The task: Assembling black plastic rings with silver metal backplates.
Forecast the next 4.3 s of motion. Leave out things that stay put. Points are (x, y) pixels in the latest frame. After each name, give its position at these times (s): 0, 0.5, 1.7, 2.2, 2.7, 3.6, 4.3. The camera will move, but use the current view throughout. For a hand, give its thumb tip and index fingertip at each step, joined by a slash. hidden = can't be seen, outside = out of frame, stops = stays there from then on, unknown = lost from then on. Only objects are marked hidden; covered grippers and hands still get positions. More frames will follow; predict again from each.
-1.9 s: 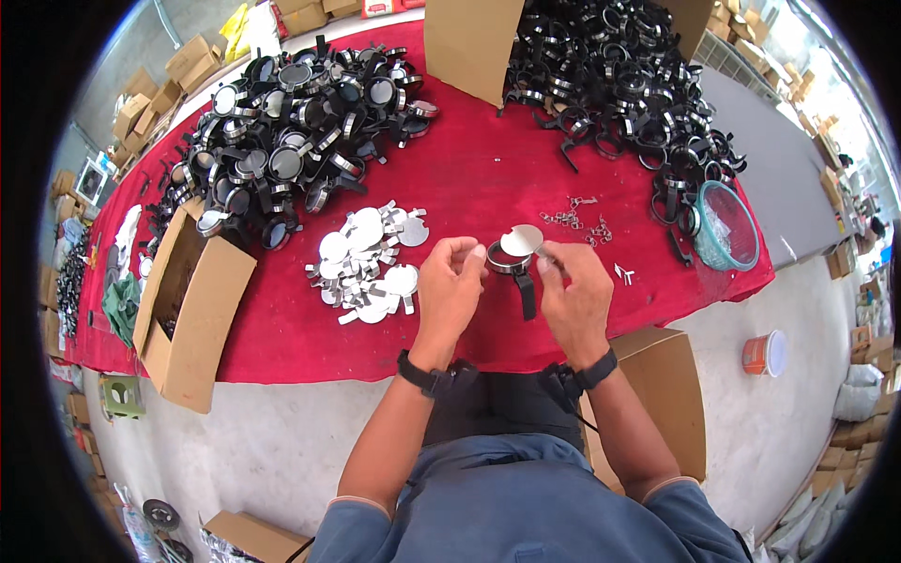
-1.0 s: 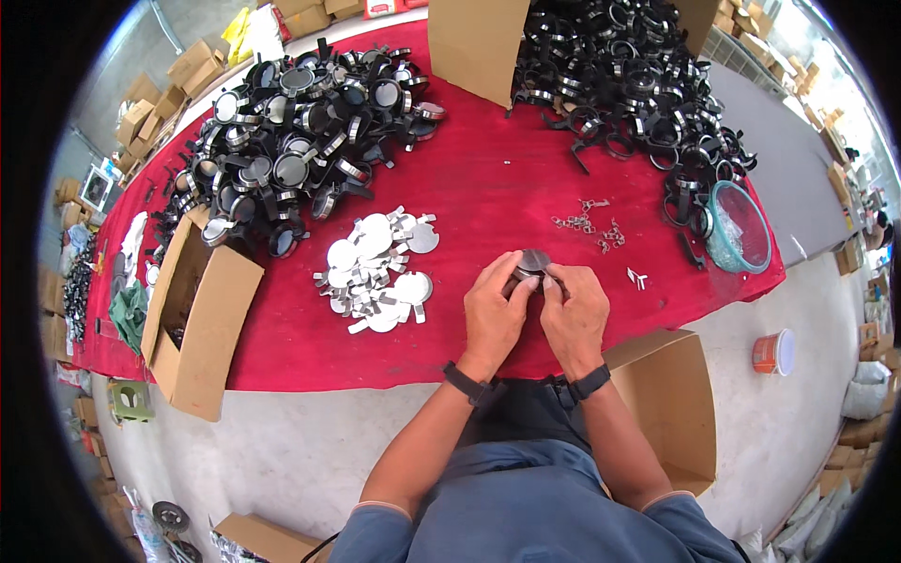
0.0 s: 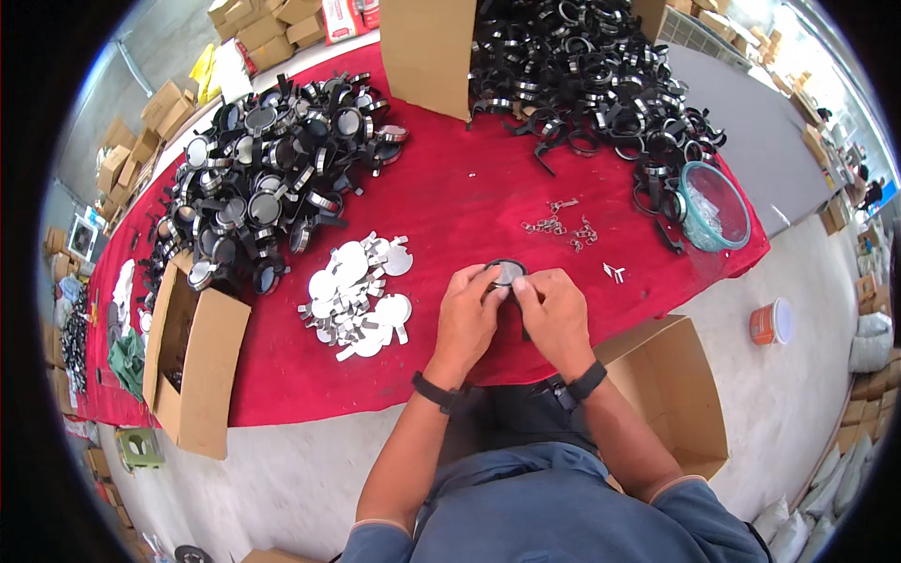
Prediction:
black plastic ring with handle and silver band: (505, 279) (502, 290) (468, 282) (492, 276) stops
round silver metal backplate: (505, 272) (501, 282) (471, 268) (492, 268) stops
small metal spring: hidden hidden hidden (543, 280) (542, 288) (496, 283) hidden
left hand: (498, 292)/(495, 271) (487, 294)/(482, 270) (484, 316)/(470, 270) (500, 316)/(491, 273) (502, 316)/(492, 271) (491, 291)/(494, 265) (485, 292)/(490, 267)
right hand: (522, 284)/(525, 281) (509, 290)/(514, 275) (473, 268)/(479, 266) (576, 277)/(575, 269) (549, 288)/(550, 283) (512, 287)/(506, 282) (580, 299)/(578, 289)

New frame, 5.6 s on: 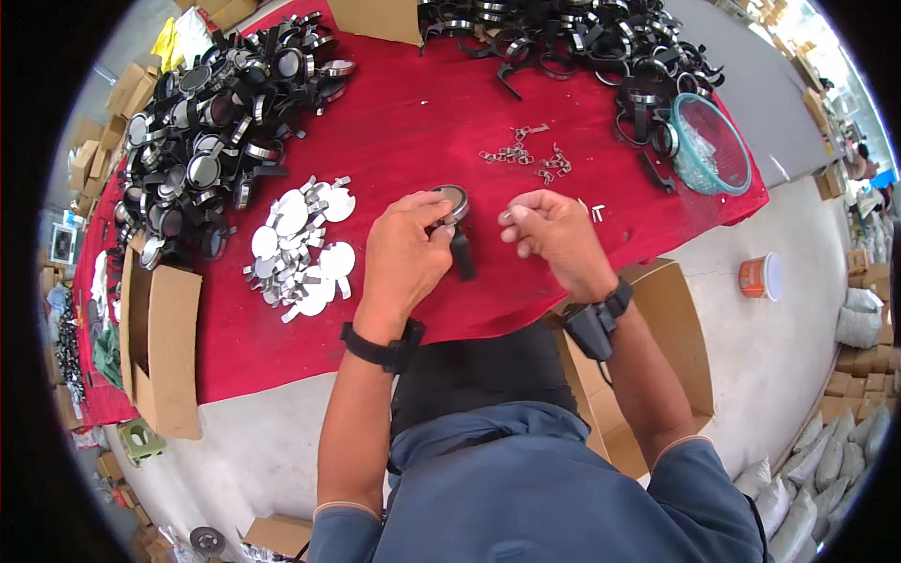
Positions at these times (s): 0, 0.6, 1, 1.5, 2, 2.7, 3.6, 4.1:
black plastic ring with handle and silver band: (450, 208) (457, 200) (433, 209) (425, 204) (421, 202) (412, 202) (445, 207) (457, 205)
round silver metal backplate: (449, 198) (456, 191) (436, 202) (429, 198) (425, 196) (416, 196) (445, 199) (454, 196)
flat black bar tool: (656, 173) (656, 173) (656, 173) (656, 173) (656, 173) (656, 173) (644, 166) (480, 198)
small metal pin: (507, 215) (469, 213) hidden hidden hidden hidden hidden hidden
left hand: (438, 226)/(445, 200) (443, 222)/(450, 194) (422, 235)/(427, 208) (416, 228)/(420, 203) (411, 228)/(415, 199) (406, 222)/(410, 197) (455, 259)/(441, 204) (477, 246)/(452, 201)
right hand: (513, 209)/(507, 208) (473, 208)/(467, 218) (449, 227)/(447, 222) (435, 244)/(435, 219) (436, 243)/(434, 218) (419, 257)/(429, 217) (646, 179)/(644, 162) (489, 211)/(490, 195)

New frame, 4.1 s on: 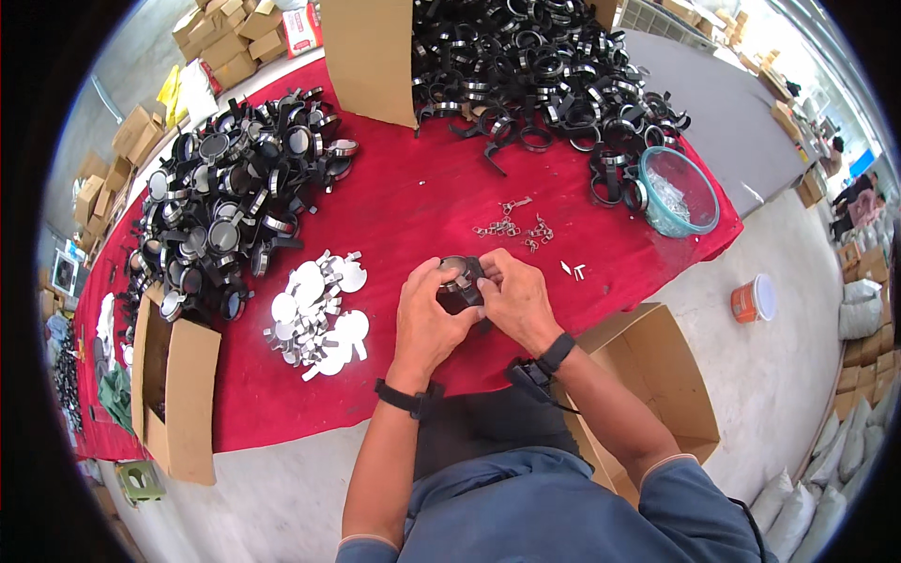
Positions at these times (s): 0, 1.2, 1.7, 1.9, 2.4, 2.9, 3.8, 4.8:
flat black bar tool: (476, 270) (475, 297) (521, 299) (532, 297) (492, 284) hidden hidden hidden
left hand: (476, 311)/(452, 273) (479, 311)/(459, 268) (464, 312)/(449, 265) (459, 324)/(459, 266) (474, 318)/(459, 279) (462, 312)/(449, 281) (468, 332)/(442, 270) (474, 336)/(446, 265)
right hand: (484, 281)/(484, 267) (497, 297)/(494, 296) (518, 305)/(516, 301) (530, 308)/(524, 303) (470, 311)/(495, 287) (451, 302)/(466, 302) (460, 276)/(446, 302) (458, 291)/(442, 299)

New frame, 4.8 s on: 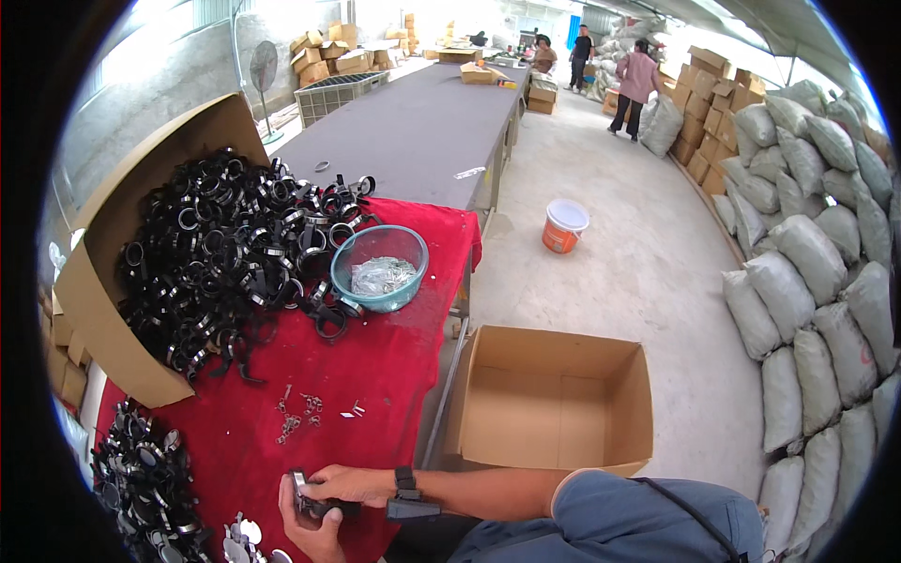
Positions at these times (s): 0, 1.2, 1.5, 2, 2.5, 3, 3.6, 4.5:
black plastic ring with handle and silver band: (300, 491) (299, 488) (298, 493) (306, 484) (274, 514) (295, 494) stops
round silver metal backplate: hidden hidden hidden (301, 482) (267, 512) (289, 490) (293, 493) (296, 487)
left hand: (338, 513)/(287, 477) (325, 495)/(291, 479) (322, 496)/(292, 480) (343, 495)/(298, 478) outside/(268, 490) (341, 508)/(288, 485) (326, 500)/(294, 491) (326, 503)/(290, 489)
right hand: (302, 493)/(304, 503) (309, 497)/(318, 484) (312, 504)/(316, 494) (324, 467)/(361, 462) (340, 421)/(359, 438) (341, 463)/(339, 464) (309, 509)/(316, 492) (306, 506)/(341, 492)

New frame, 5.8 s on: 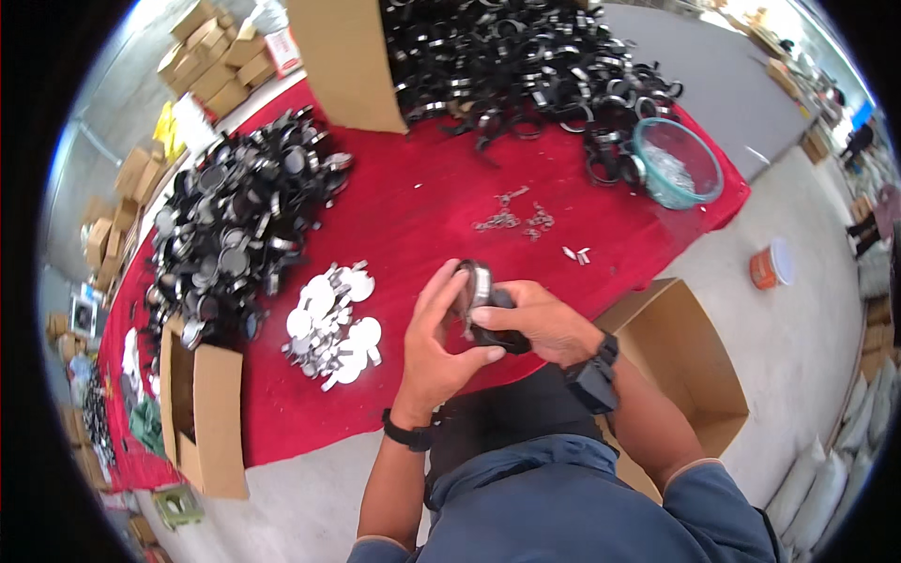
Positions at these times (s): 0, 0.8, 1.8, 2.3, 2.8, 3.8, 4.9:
black plastic ring with handle and silver band: (476, 293) (444, 298) (437, 293) (438, 289) (462, 288) (483, 303) (484, 281)
round silver metal backplate: (466, 289) (435, 295) (438, 287) (439, 283) (458, 281) (475, 298) (478, 274)
flat black bar tool: (501, 303) (492, 322) hidden hidden (516, 310) hidden hidden
left hand: (502, 353)/(464, 271) (461, 373)/(440, 278) (460, 315)/(436, 284) (448, 305)/(435, 280) (487, 334)/(452, 271) (508, 368)/(478, 281) (495, 343)/(469, 273)
right hand: (476, 311)/(464, 310) (479, 337)/(455, 321) (443, 312)/(461, 304) (442, 301)/(464, 304) (509, 275)/(494, 312) (492, 335)/(470, 328) (487, 303)/(464, 298)

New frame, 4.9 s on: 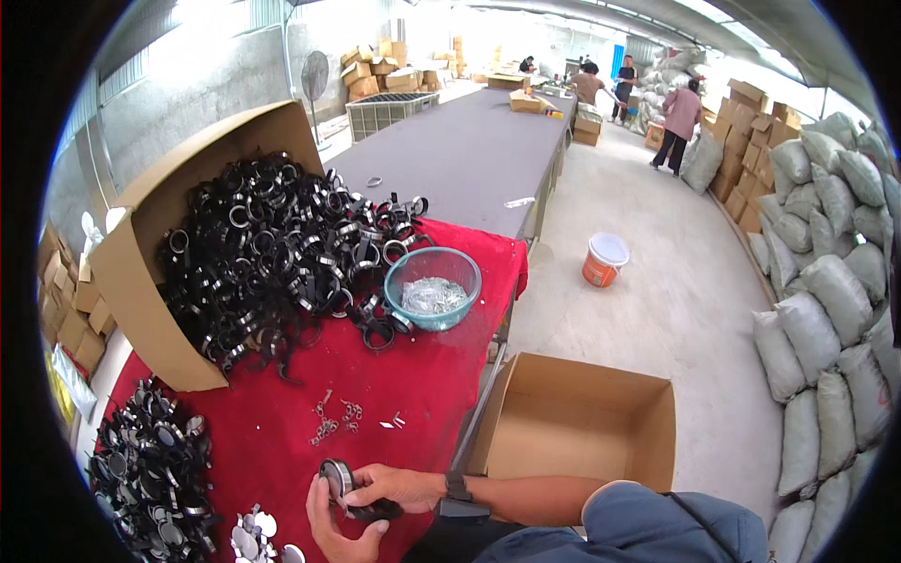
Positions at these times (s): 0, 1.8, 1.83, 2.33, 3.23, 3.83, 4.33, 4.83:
black plastic ring with handle and silver band: (277, 346) (277, 346) (277, 346) (281, 348) (322, 459) (308, 491) stops
left hand: (380, 518)/(325, 480) (267, 433)/(240, 410) (272, 425)/(246, 400) (282, 386)/(287, 376) (321, 485)/(322, 481) (295, 552)/(274, 544) outside/(285, 559) outside
right hand: (346, 498)/(335, 499) (400, 354)/(403, 338) (403, 357)/(404, 341) (398, 403)/(406, 403) (327, 471)/(343, 472) (327, 505)/(334, 494) stops

